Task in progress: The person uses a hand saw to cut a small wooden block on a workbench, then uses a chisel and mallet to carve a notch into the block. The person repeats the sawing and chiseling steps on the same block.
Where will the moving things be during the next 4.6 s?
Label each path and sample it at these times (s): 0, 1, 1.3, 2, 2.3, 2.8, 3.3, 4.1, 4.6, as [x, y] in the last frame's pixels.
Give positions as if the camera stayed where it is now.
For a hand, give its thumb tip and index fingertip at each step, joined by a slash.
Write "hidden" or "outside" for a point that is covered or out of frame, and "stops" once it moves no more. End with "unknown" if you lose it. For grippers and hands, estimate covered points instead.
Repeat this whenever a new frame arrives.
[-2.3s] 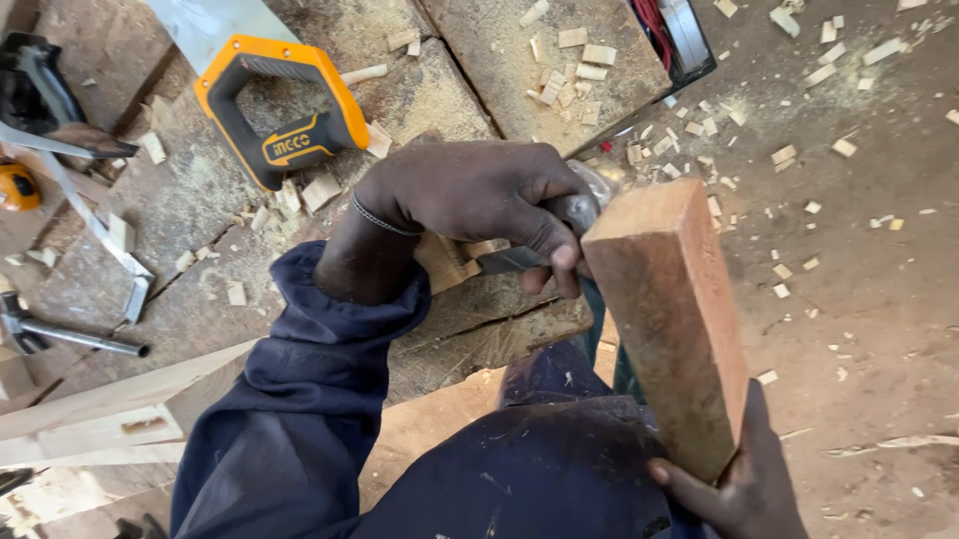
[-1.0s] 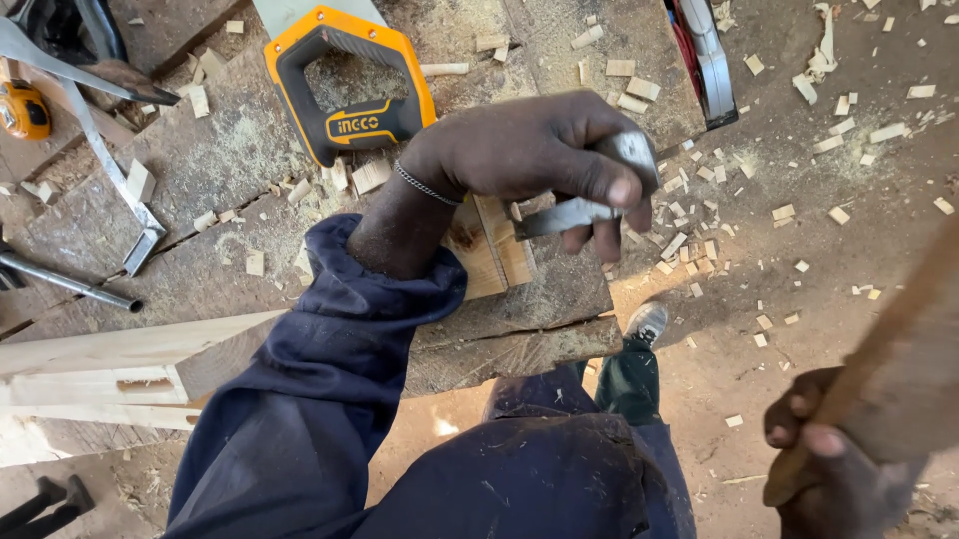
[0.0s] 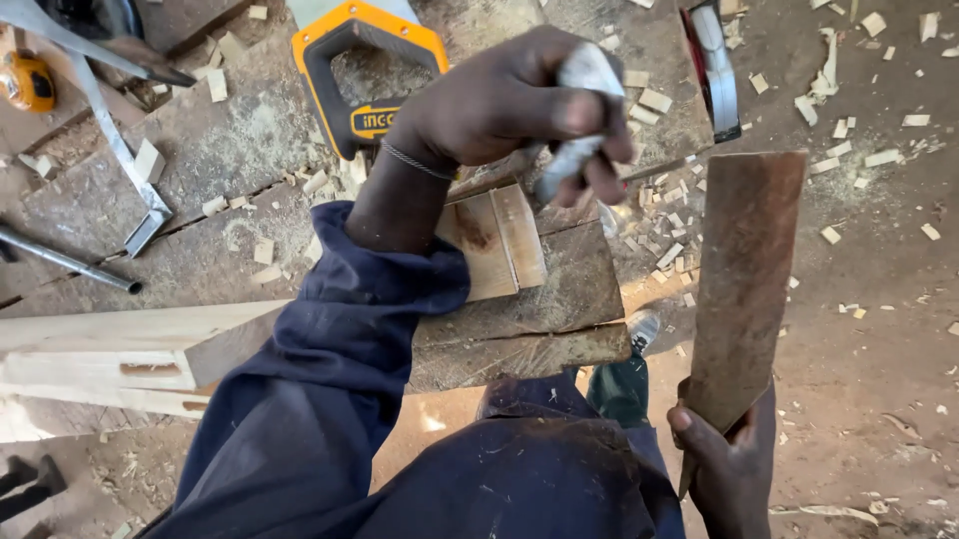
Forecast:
reddish wooden mallet: [742, 299] [881, 442] [900, 407] [752, 287] [910, 349] [922, 458] [788, 301] [869, 290] [647, 94]
flat slotted metal chisel blade: [580, 127] [605, 206] [600, 207] [579, 213] [558, 185] [612, 222] [609, 227] [604, 223] [344, 126]
left hand: [581, 129]/[606, 153] [666, 221]/[673, 233] [675, 216]/[671, 236] [665, 216]/[668, 236] [631, 163]/[651, 194] [687, 232]/[696, 242] [685, 235]/[696, 239] [690, 229]/[681, 234] [346, 75]/[357, 89]
right hand: [673, 414]/[715, 374] [791, 465]/[788, 410] [724, 428]/[751, 402] [689, 422]/[719, 396] [790, 439]/[818, 381] [911, 389]/[907, 321] [716, 423]/[749, 384] [750, 405]/[780, 370] [616, 244]/[677, 185]

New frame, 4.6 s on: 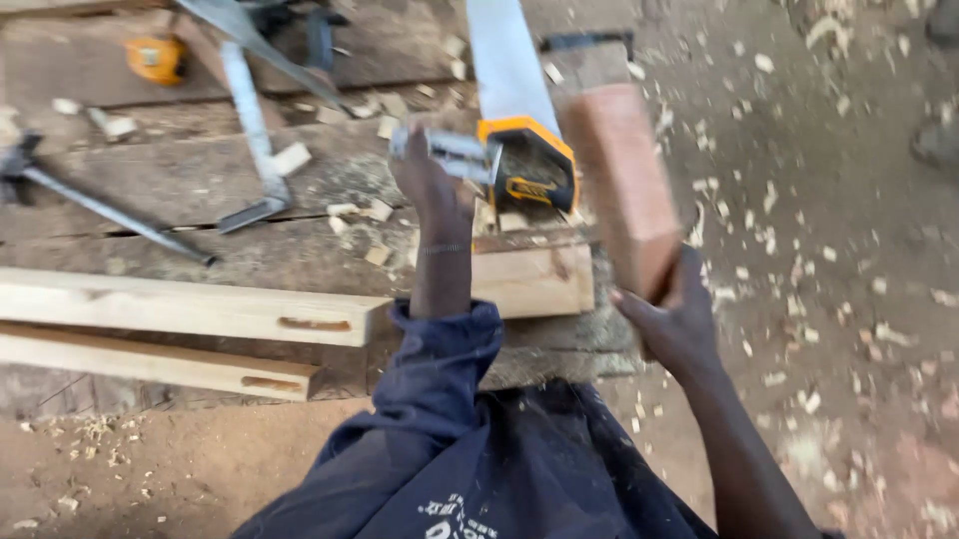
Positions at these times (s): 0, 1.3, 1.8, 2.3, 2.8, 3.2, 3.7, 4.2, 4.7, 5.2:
hand saw with orange and black handle: [512, 102] [866, 311] [667, 383] [620, 350] [610, 357] [600, 356] [589, 343] [612, 357] [635, 433] [635, 412]
reddish wooden mallet: [626, 195] [358, 182] stops
flat slotted metal chisel blade: [447, 151] [338, 212] stops
small pale wooden block: [524, 281] [517, 288] [500, 223] [497, 218] [492, 217] [485, 210] [481, 211] [514, 222] stops
left hand: [416, 112]/[413, 125] [519, 258]/[530, 244] [577, 225]/[554, 161] [562, 159]/[543, 166] [564, 153]/[541, 168] [560, 147]/[535, 168] [559, 144]/[535, 169] [555, 170]/[546, 168] [536, 173]/[498, 162] [534, 164]/[493, 149]
right hand: [608, 290]/[650, 258] [802, 435]/[818, 402] [661, 452]/[653, 465] [620, 409]/[612, 428] [611, 423]/[607, 430] [600, 422]/[601, 438] [593, 412]/[592, 432] [619, 404]/[617, 445] [640, 475]/[639, 524] [639, 459]/[648, 509]

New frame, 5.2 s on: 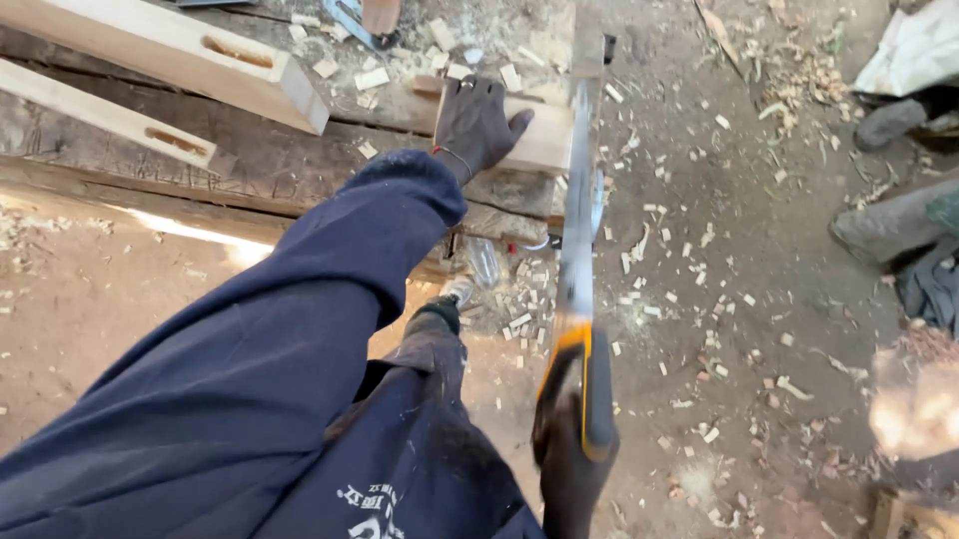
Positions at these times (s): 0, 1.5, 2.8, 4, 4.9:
hand saw with orange and black handle: [577, 269] [579, 170] [550, 252] [575, 139] [527, 296]
small pale wooden block: [506, 130] [506, 107] [504, 119] [505, 116] [492, 130]
left hand: [534, 100]/[500, 83] [525, 93]/[495, 76] [521, 101]/[489, 90] [513, 110]/[482, 96] [508, 105]/[478, 96]
right hand: [566, 367]/[564, 411] [560, 258]/[556, 299] [532, 355]/[549, 336] [544, 245]/[553, 235] [516, 409]/[541, 379]

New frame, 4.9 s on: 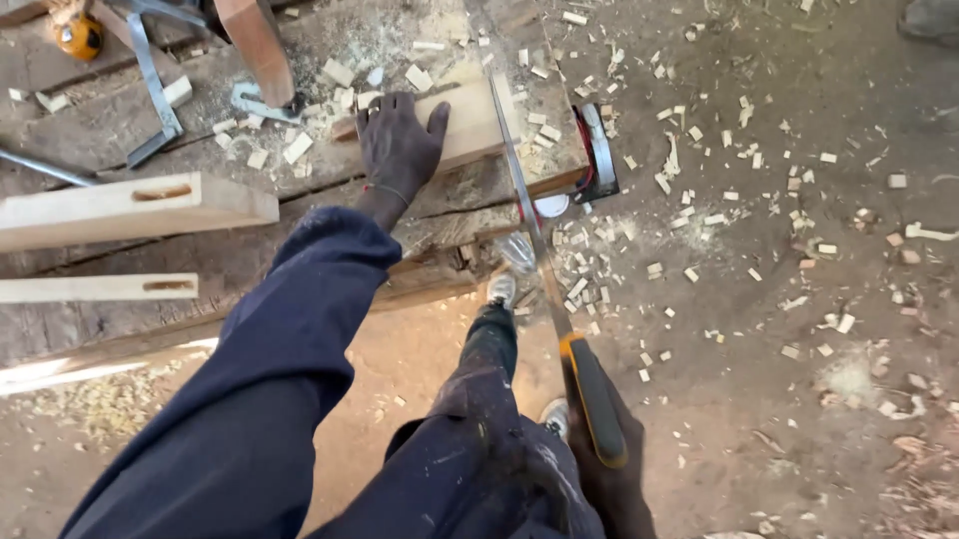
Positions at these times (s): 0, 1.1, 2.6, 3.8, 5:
hand saw with orange and black handle: [542, 269] [550, 238] [529, 94] [572, 171] outside
small pale wooden block: [447, 126] [451, 110] [466, 101] [476, 103] [465, 130]
left hand: [447, 96]/[420, 102] [455, 81]/[427, 88] [470, 76]/[434, 65] [483, 83]/[449, 87] [290, 72]/[267, 63]
right hand: [573, 383]/[590, 343] [579, 349]/[588, 353] [554, 196]/[567, 231] [605, 282]/[608, 311] [342, 43]/[327, 4]

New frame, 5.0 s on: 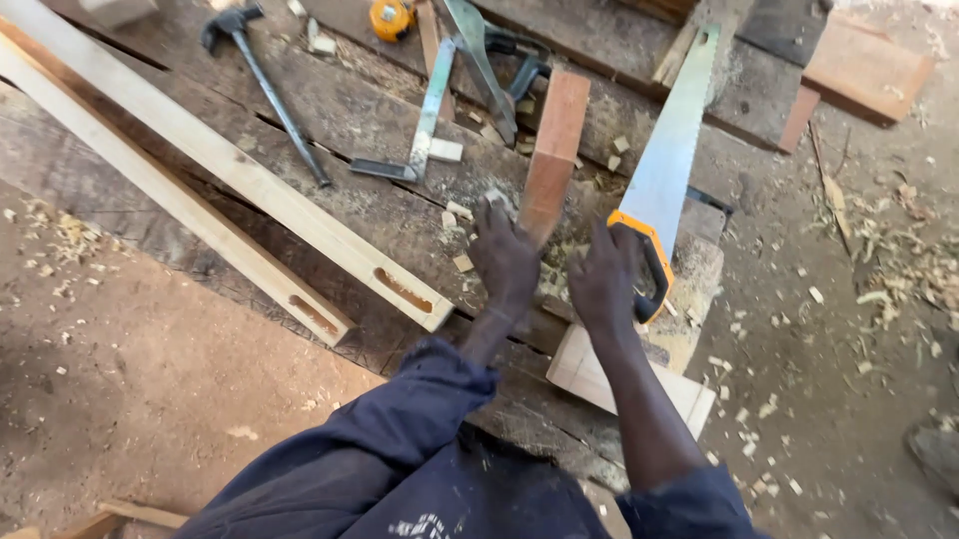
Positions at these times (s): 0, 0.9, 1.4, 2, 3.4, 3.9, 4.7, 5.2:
reddish wooden mallet: [553, 153] [650, 253] outside outside outside outside outside outside
flat slotted metal chisel blade: [499, 205] [513, 212] [597, 267] [808, 472] [774, 466] [806, 518] [754, 511] [764, 519]
left hand: [522, 232]/[510, 206] [519, 244]/[491, 193] [609, 261]/[603, 259] [853, 498]/[833, 495] [826, 501]/[789, 492] outside outside outside
right hand: [579, 250]/[593, 214] [632, 353]/[707, 288] outside outside outside outside outside outside

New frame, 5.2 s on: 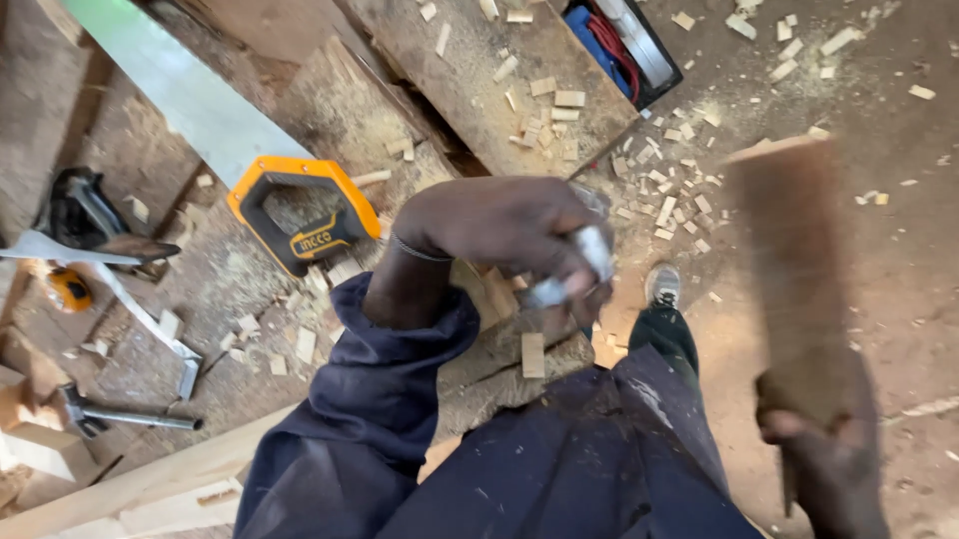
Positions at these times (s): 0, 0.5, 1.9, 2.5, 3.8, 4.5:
reddish wooden mallet: [799, 292] [842, 283] hidden [906, 423] [900, 288] [892, 287]
flat slotted metal chisel blade: [572, 273] [561, 185] [551, 187] [540, 204] [572, 220] [585, 227]
left hand: [579, 281]/[578, 301] [587, 168]/[612, 166] [586, 179]/[603, 182] [585, 190]/[594, 200] [606, 213]/[637, 208] [626, 229]/[638, 233]
right hand: [777, 422]/[780, 395] [791, 396]/[811, 340] [753, 384]/[792, 341] [899, 338]/[888, 335] [874, 370]/[838, 356] [742, 449]/[787, 363]

